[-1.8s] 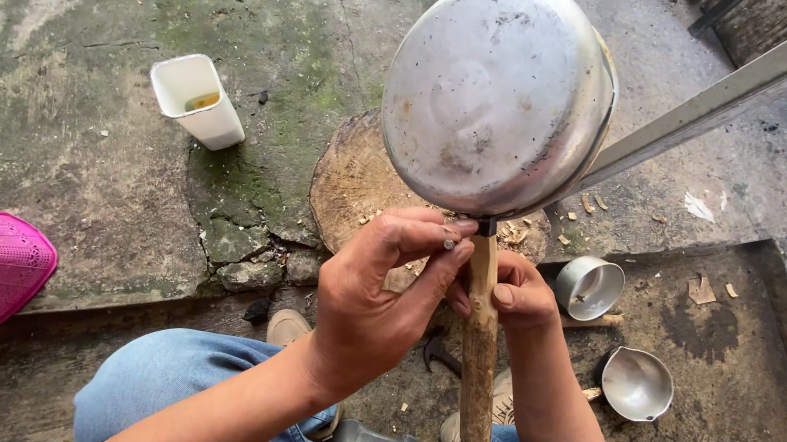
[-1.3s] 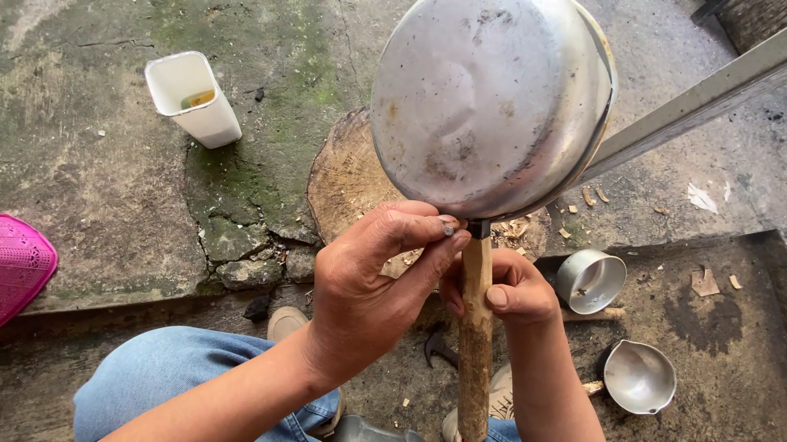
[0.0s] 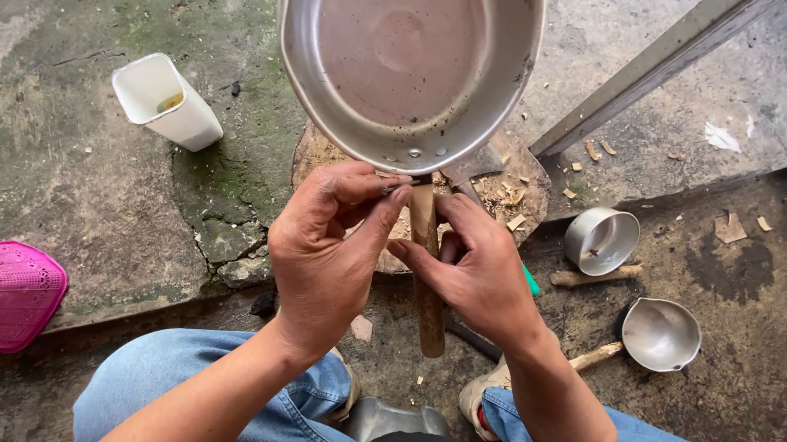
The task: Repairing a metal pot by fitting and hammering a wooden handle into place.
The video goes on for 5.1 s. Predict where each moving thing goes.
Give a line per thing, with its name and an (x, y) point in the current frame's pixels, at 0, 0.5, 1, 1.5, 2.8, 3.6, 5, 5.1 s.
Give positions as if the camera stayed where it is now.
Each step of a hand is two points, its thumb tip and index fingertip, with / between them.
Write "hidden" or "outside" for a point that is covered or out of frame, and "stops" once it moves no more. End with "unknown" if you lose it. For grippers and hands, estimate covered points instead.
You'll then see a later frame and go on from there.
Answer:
large metal pot with wooden handle: (412, 74) (398, 81) (394, 84) (447, 79) (438, 114) (446, 122) (433, 121) (438, 123)
left hand: (398, 202)/(391, 188) (402, 194)/(393, 186) (401, 195)/(391, 193) (396, 179)/(387, 174) (435, 149)/(431, 149) (438, 155)/(434, 156) (430, 164)/(429, 166) (430, 167)/(429, 172)
right hand: (398, 249)/(413, 212) (398, 252)/(417, 214) (398, 249)/(420, 211) (400, 203)/(427, 182) (416, 187)/(434, 165) (420, 195)/(439, 164) (487, 233)/(506, 223) (481, 237)/(492, 238)

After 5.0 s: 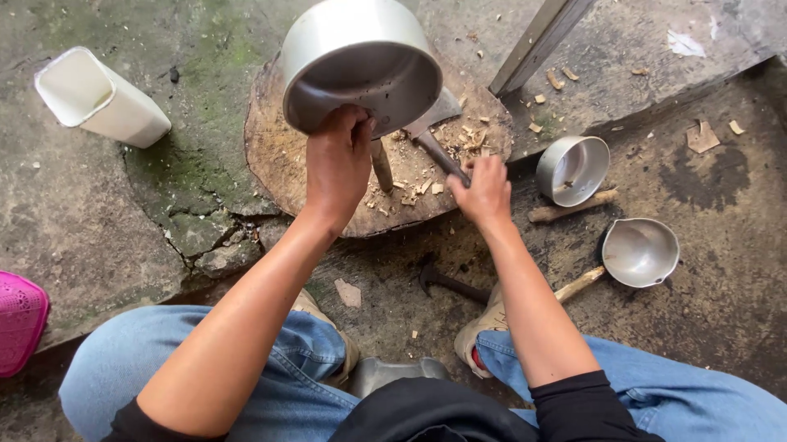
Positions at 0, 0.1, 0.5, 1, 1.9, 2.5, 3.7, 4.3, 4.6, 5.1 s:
large metal pot with wooden handle: (362, 71) (368, 72) (369, 78) (376, 73) (389, 78) (400, 84) (388, 88) (399, 88) (400, 87) (387, 90)
black claw hammer: (450, 284) (450, 284) (437, 281) (406, 247) (392, 175) (385, 177) (374, 172) (360, 176) (360, 176) (378, 179)
left hand: (369, 120)/(368, 122) (370, 123)/(370, 128) (365, 129)/(364, 132) (374, 126)/(371, 128) (383, 131)/(380, 133) (385, 138)/(386, 140) (376, 127)/(381, 129) stops
right hand: (453, 182)/(471, 168) (447, 187)/(458, 186) (450, 291)/(446, 279) (423, 265)/(422, 246) (415, 180)/(443, 176) (411, 183)/(441, 179) (403, 187)/(435, 187) (403, 176)/(432, 169) (403, 178)/(432, 174) (403, 190)/(434, 193)

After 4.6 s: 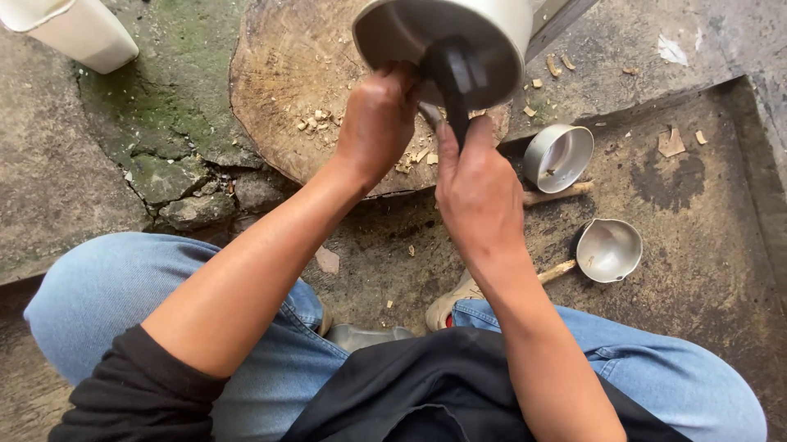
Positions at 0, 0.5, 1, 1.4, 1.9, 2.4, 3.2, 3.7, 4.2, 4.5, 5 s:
large metal pot with wooden handle: (443, 39) (427, 41) (437, 40) (438, 45) (416, 48) (418, 44) (398, 30) (420, 35) (422, 35) (428, 35) (437, 45)
black claw hammer: (454, 96) (466, 105) (447, 102) (461, 107) (510, 112) (531, 60) (587, 61) (489, 118) (469, 95) (467, 91) (442, 101)
left hand: (412, 81)/(414, 83) (408, 80)/(410, 84) (410, 81)/(413, 85) (410, 81)/(413, 81) (402, 70)/(410, 76) (403, 56)/(408, 56) (403, 55)/(403, 63) (406, 79)/(405, 80) (407, 90)/(408, 72) stops
right hand: (449, 127)/(474, 129) (445, 141)/(472, 150) (444, 126)/(469, 129) (447, 131)/(472, 125) (459, 132)/(484, 106) (507, 42)/(520, 28) (552, 69)/(559, 66) (474, 137)/(486, 136) (448, 120)/(470, 101) (446, 118)/(466, 109) (434, 119)/(458, 115)

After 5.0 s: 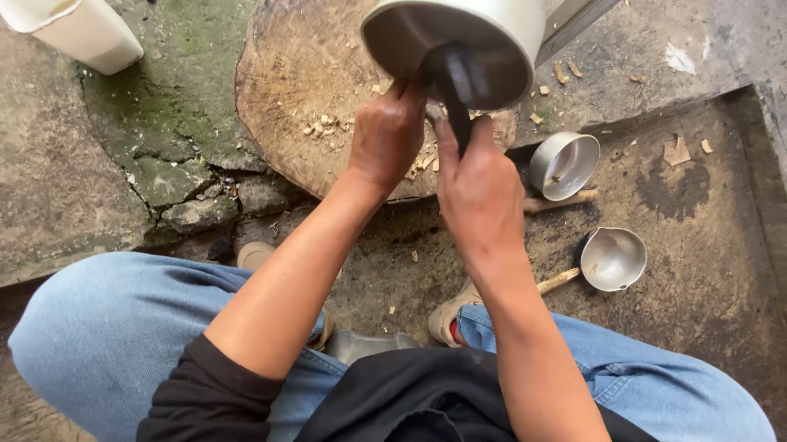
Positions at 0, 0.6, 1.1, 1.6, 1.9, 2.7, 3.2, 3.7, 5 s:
large metal pot with wooden handle: (451, 43) (444, 44) (451, 35) (417, 29) (397, 27) (396, 35) (407, 38) (405, 30) (440, 36)
black claw hammer: (456, 104) (467, 100) (477, 111) (486, 83) (496, 83) (465, 88) (464, 77) (453, 92) (454, 99)
left hand: (416, 88)/(419, 73) (414, 87)/(417, 77) (420, 67)/(423, 67) (410, 51)/(412, 56) (404, 59)/(404, 63) (398, 67)/(400, 61) (398, 71)/(402, 67) (400, 72)/(404, 64) (410, 83)/(371, 62)
right hand: (448, 124)/(472, 119) (447, 127)/(473, 115) (464, 135)/(492, 105) (476, 104)/(503, 115) (478, 101)/(492, 117) (441, 108)/(461, 120) (447, 103)/(463, 114) (431, 113)/(459, 126) (441, 113)/(453, 107)

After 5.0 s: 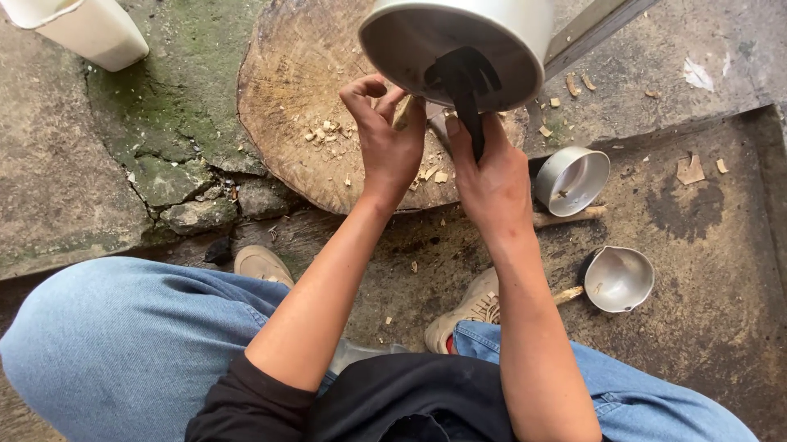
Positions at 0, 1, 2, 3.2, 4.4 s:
large metal pot with wooden handle: (455, 44) (418, 42) (434, 43) (422, 42) (457, 49)
black claw hammer: (467, 108) (512, 82) (499, 99) (484, 128) (498, 119)
left hand: (423, 90)/(385, 67) (397, 77)/(411, 89) (396, 80)/(409, 96) (392, 81)/(402, 105) (430, 87)/(420, 101)
right hand: (455, 121)/(466, 116) (486, 96)/(487, 124) (467, 113)/(472, 131) (479, 138)/(453, 167) (485, 134)/(489, 151)

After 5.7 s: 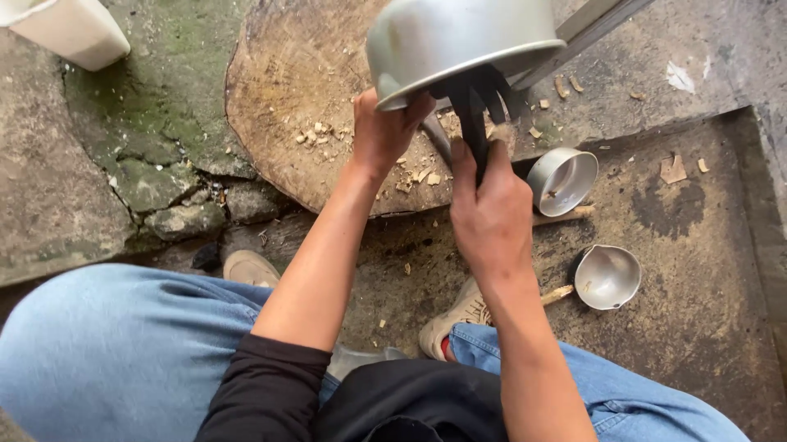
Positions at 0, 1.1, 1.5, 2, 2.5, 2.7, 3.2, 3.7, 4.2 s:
large metal pot with wooden handle: (461, 44) (447, 44) (446, 46) (438, 41) (434, 45) (446, 46) (446, 42) (449, 42) (451, 33)
black claw hammer: (473, 125) (467, 127) (490, 130) (517, 125) (509, 111) (491, 104) (475, 108) (507, 122) (541, 103)
right hand: (474, 147)/(481, 153) (470, 146)/(479, 157) (470, 153)/(479, 163) (500, 142)/(503, 157) (493, 130)/(498, 151) (493, 122)/(489, 137) (481, 123)/(478, 141) (486, 124)/(486, 135) (501, 124)/(489, 144)

